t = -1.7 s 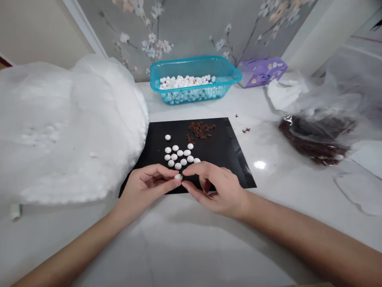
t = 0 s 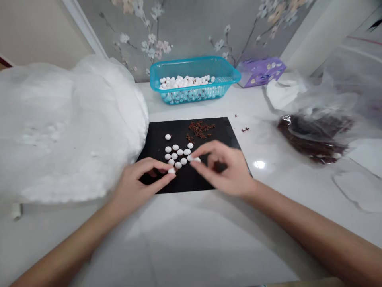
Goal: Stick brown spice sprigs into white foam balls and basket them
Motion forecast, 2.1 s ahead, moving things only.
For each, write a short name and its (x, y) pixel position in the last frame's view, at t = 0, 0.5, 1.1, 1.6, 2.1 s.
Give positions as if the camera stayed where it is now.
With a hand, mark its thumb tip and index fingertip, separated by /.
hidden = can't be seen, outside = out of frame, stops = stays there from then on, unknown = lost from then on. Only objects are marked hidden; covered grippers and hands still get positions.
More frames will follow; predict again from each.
white foam ball: hidden hidden hidden (73, 146) (114, 139)
left hand: (172, 175)/(172, 171) (166, 171)/(169, 157) (79, 147)/(73, 145) (82, 156)/(70, 159) (133, 157)/(130, 145)
right hand: (200, 160)/(198, 155) (213, 138)/(209, 139) (215, 140)/(214, 143) stops

